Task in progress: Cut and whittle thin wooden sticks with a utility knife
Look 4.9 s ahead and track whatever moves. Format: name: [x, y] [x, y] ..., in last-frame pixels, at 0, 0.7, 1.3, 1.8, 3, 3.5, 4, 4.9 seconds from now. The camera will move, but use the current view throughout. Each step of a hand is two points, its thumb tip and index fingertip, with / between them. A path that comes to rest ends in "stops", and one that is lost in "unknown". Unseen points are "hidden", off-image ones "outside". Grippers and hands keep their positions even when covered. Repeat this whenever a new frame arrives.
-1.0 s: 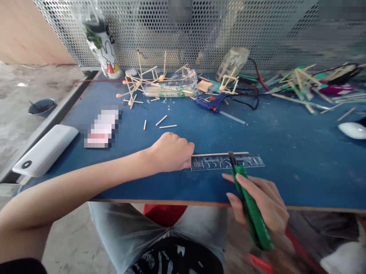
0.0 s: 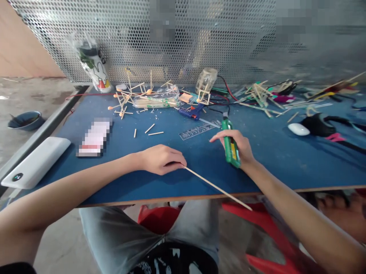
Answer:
green utility knife: [230, 142] [237, 124] [231, 127] [205, 156] [199, 158] [199, 155] [199, 156] [201, 152]
long thin wooden stick: [214, 186] [200, 184] [200, 183] stops
right hand: [217, 141]/[211, 136] [226, 126]/[246, 106] [227, 123]/[220, 120] [197, 165]/[197, 157] [195, 162]/[190, 155] [194, 159]/[191, 162] [191, 160]/[188, 164] [189, 162]/[191, 164]

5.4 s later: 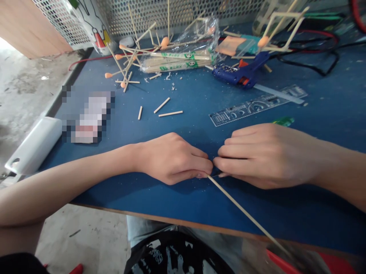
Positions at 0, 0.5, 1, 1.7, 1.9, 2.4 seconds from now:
long thin wooden stick: [246, 213] [249, 220] [247, 223] [251, 222] stops
right hand: [221, 169]/[222, 169] [221, 169]/[224, 172] [218, 170]/[223, 175] [219, 168]/[223, 172] [217, 172]/[227, 172] [216, 199]/[225, 170]

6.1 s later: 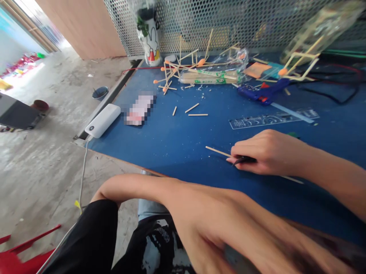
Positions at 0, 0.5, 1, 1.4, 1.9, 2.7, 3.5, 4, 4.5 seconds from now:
green utility knife: [252, 158] [251, 158] [252, 157] [253, 156] [264, 146] [256, 142] [254, 144] [260, 144] [258, 144]
long thin wooden stick: [252, 164] [250, 162] [252, 163] [254, 164] [249, 178] [241, 185] [241, 186] stops

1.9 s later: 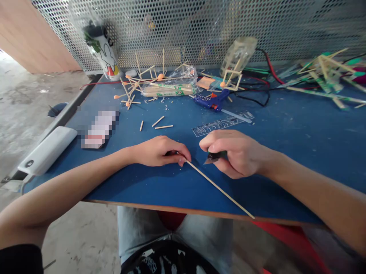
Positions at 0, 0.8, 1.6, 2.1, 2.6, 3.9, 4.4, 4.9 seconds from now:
long thin wooden stick: [217, 187] [212, 195] [213, 197] [213, 197] [213, 200] [209, 209] [211, 206] [213, 204]
left hand: [185, 161]/[189, 165] [185, 162]/[185, 166] [187, 164]/[186, 169] [187, 164]/[185, 169] [187, 167]/[186, 170] [186, 169]/[190, 177] stops
right hand: [212, 153]/[212, 158] [195, 162]/[202, 157] [195, 164]/[201, 159] [194, 166]/[204, 161] [196, 167]/[201, 160] [194, 172]/[203, 167] [195, 171]/[203, 167] [196, 169]/[201, 166]

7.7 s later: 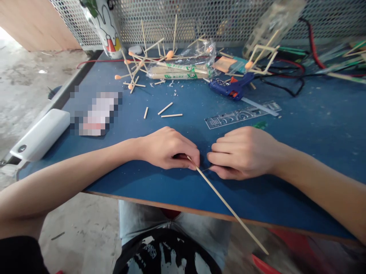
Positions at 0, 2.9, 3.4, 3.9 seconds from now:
green utility knife: [235, 148] [223, 114] [237, 114] [232, 152]
long thin wooden stick: [228, 206] [227, 205] [231, 195] [223, 204]
right hand: [208, 165]/[217, 162] [226, 128]/[224, 124] [227, 117]/[232, 109] [221, 154]/[211, 147]

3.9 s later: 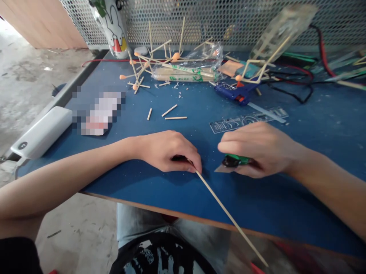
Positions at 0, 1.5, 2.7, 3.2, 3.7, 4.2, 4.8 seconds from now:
long thin wooden stick: [228, 213] [214, 214] stops
left hand: [195, 171]/[199, 183] [195, 178]/[195, 186] [193, 180]/[191, 182] [195, 180]/[189, 184] stops
right hand: [226, 161]/[215, 152] [208, 181]/[214, 177] stops

